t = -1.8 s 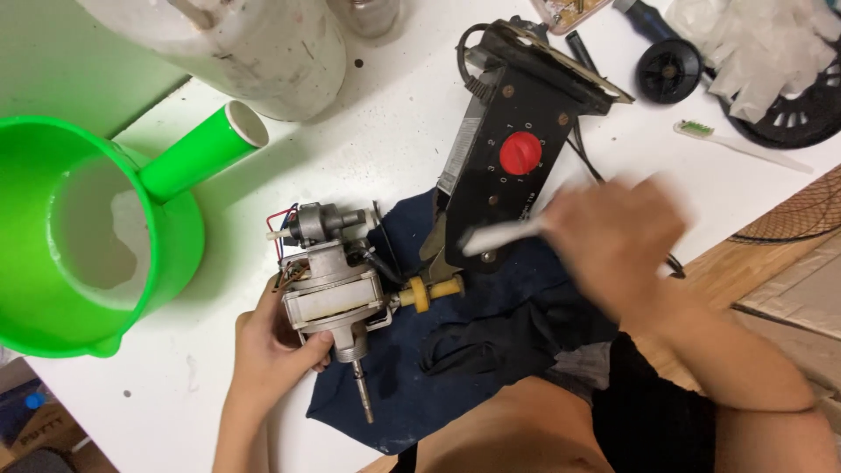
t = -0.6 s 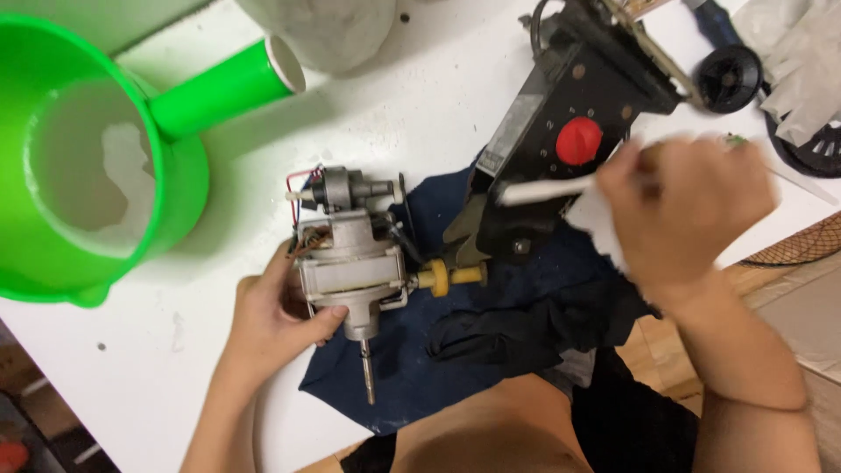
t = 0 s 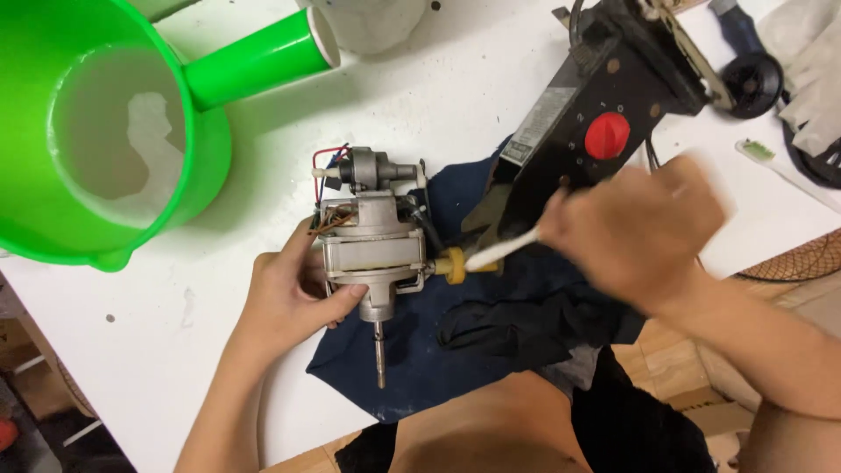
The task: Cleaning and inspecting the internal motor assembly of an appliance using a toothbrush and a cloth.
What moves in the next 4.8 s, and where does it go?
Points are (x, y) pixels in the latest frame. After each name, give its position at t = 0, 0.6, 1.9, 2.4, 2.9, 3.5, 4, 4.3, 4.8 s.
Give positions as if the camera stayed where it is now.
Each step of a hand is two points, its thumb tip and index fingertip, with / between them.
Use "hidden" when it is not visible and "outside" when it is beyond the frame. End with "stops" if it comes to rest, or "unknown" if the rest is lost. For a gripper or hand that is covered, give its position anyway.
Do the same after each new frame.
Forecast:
white toothbrush: (523, 240) (609, 185) (674, 43) (580, 121) (557, 199) (640, 147) (485, 204) (131, 124) (208, 105)
fan motor assembly with black housing and red knob: (519, 204) (511, 205) (501, 194) (498, 200) (504, 206) (533, 201) (533, 174) (520, 168) (542, 170)
left hand: (362, 289)/(341, 214) (353, 293)/(335, 221) (340, 295)/(329, 227) (342, 297)/(336, 228) (347, 294)/(333, 222) (510, 289)/(466, 177) (554, 258)/(521, 170) (560, 255)/(530, 175) (576, 249)/(532, 149)
right hand: (595, 145)/(625, 195) (658, 166)/(670, 205) (753, 31)/(744, 81) (679, 49)/(676, 110) (643, 133)/(650, 174) (670, 126)/(701, 152) (545, 183)/(537, 166) (136, 68)/(145, 76) (230, 42)/(247, 26)

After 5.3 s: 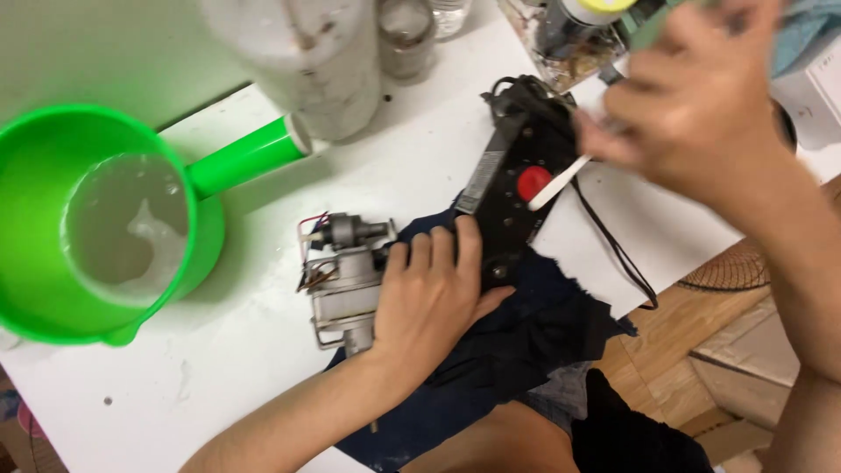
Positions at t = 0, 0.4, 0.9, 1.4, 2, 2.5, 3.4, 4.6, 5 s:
white toothbrush: (570, 173) (533, 157) (527, 172) (520, 143) (576, 224) (565, 247) (528, 264) (551, 280) (545, 227)
left hand: (509, 285)/(456, 213) (521, 281)/(463, 216) (517, 283)/(464, 216) (518, 280)/(462, 215) (513, 277)/(455, 212) (513, 288)/(456, 219) (480, 295)/(469, 242) (453, 280)/(438, 243) (429, 264)/(437, 238)
right hand: (576, 87)/(616, 102) (509, 118)/(538, 116) (509, 120)/(531, 111) (507, 80)/(549, 108) (596, 200)/(606, 240) (593, 221)/(595, 256) (569, 216)/(570, 237) (580, 237)/(584, 269) (573, 202)/(583, 236)

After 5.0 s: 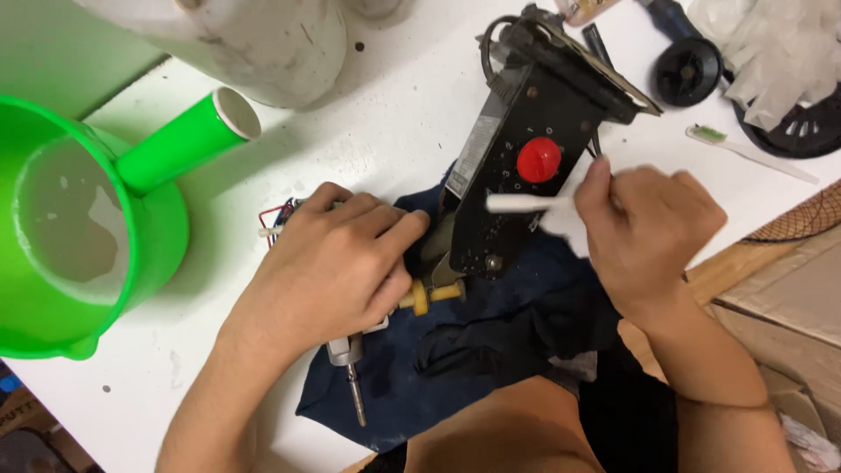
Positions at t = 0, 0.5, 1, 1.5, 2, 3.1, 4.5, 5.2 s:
white toothbrush: (545, 204) (503, 218) (595, 181) (563, 202) (577, 158) (514, 135) (566, 227) (505, 268)
left hand: (396, 257)/(407, 225) (386, 251)/(385, 218) (388, 257)/(395, 207) (400, 263)/(434, 191) (399, 260)/(432, 189) (399, 265)/(427, 191) (404, 245)/(443, 179) (404, 240)/(444, 179)
right hand: (581, 174)/(590, 216) (550, 177)/(562, 226) (649, 140)/(651, 188) (588, 217)/(587, 207) (602, 174)/(601, 196) (569, 134)/(588, 165) (585, 246)/(589, 261) (533, 258)/(551, 287)

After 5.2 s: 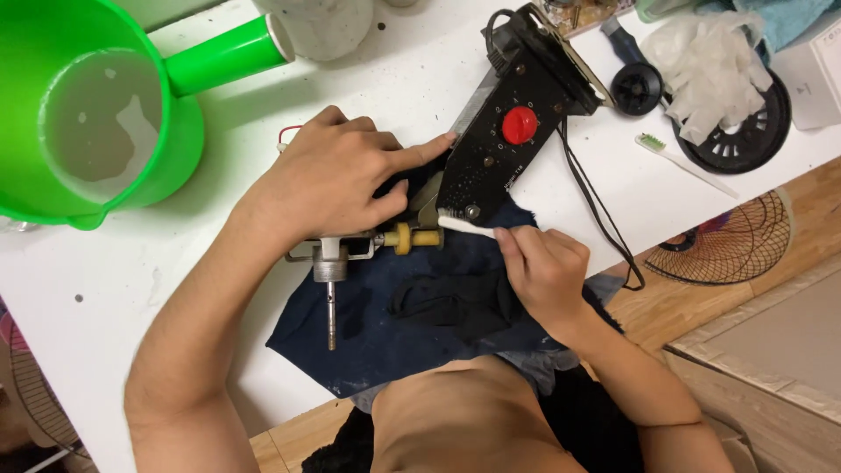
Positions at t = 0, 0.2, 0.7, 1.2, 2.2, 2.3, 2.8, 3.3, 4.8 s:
white toothbrush: (480, 230) (500, 234) (500, 216) (520, 196) (500, 233) (543, 192) (590, 156) (594, 135) (562, 127)
fan motor assembly with black housing and red knob: (456, 181) (456, 181) (458, 186) (459, 186) (449, 188) (450, 195) (455, 190) (452, 194) (450, 207)
left hand: (396, 181)/(441, 132) (396, 180)/(445, 129) (396, 186)/(444, 135) (400, 186)/(450, 139) (396, 194)/(436, 150) (395, 193)/(437, 153) (392, 192)/(440, 145) (393, 196)/(433, 152) (398, 219)/(436, 169)
right hand: (506, 223)/(518, 251) (523, 231)/(533, 250) (534, 206)/(533, 209) (537, 194)/(541, 208) (532, 218)/(539, 242) (551, 205)/(555, 226) (599, 168)/(592, 199) (614, 140)/(610, 176) (575, 141)/(577, 172)

